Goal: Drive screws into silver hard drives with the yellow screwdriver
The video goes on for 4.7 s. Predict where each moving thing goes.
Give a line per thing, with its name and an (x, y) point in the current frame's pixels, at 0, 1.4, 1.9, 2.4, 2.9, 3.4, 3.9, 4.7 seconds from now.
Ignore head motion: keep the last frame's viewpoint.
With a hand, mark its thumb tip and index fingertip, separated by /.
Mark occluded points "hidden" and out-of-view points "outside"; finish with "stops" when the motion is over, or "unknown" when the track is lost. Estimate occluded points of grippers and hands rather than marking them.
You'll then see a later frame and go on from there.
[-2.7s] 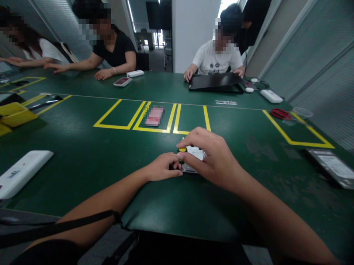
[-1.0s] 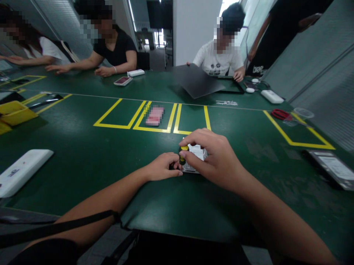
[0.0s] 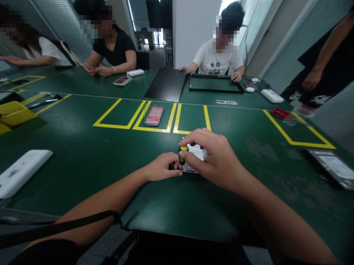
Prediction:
yellow and black screwdriver: (183, 154) (184, 153) (184, 153) (184, 153) (184, 154) (187, 152) (187, 153) (207, 139)
right hand: (183, 154)/(182, 149) (187, 152)/(182, 148) (184, 153)/(183, 150) (188, 152)/(181, 149) (188, 153)/(182, 150) (184, 158)/(183, 150) (185, 162)/(181, 155) (203, 145)/(201, 137)

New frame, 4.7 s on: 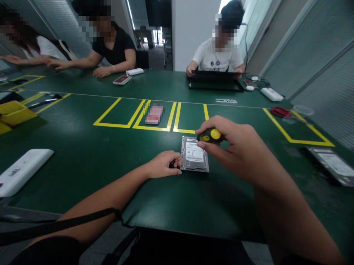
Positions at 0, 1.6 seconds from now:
yellow and black screwdriver: (207, 136) (231, 148)
right hand: (203, 143)/(201, 134) (239, 158)/(228, 150)

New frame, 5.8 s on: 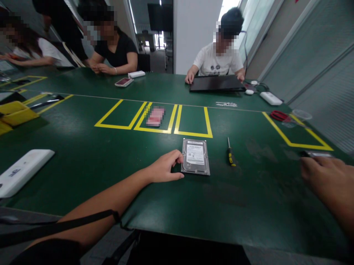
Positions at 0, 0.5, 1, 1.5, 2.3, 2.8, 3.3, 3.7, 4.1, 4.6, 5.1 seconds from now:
left hand: (183, 176)/(181, 165) (183, 176)/(181, 165) (187, 174)/(185, 165) (193, 175)/(196, 172) (193, 171)/(195, 170) (193, 171)/(195, 170) (193, 171)/(194, 170) (194, 171)/(196, 169) (194, 169)/(196, 169) (192, 166)/(192, 167) (195, 169)/(195, 168)
right hand: (292, 162)/(297, 162) (222, 157)/(219, 159) (204, 165)/(203, 167) (199, 170)/(198, 175) (197, 169)/(197, 176) (197, 170)/(196, 175) (196, 171)/(196, 175) (197, 170)/(197, 174) (197, 170)/(197, 174) (222, 155)/(225, 150) (227, 158)/(235, 161)

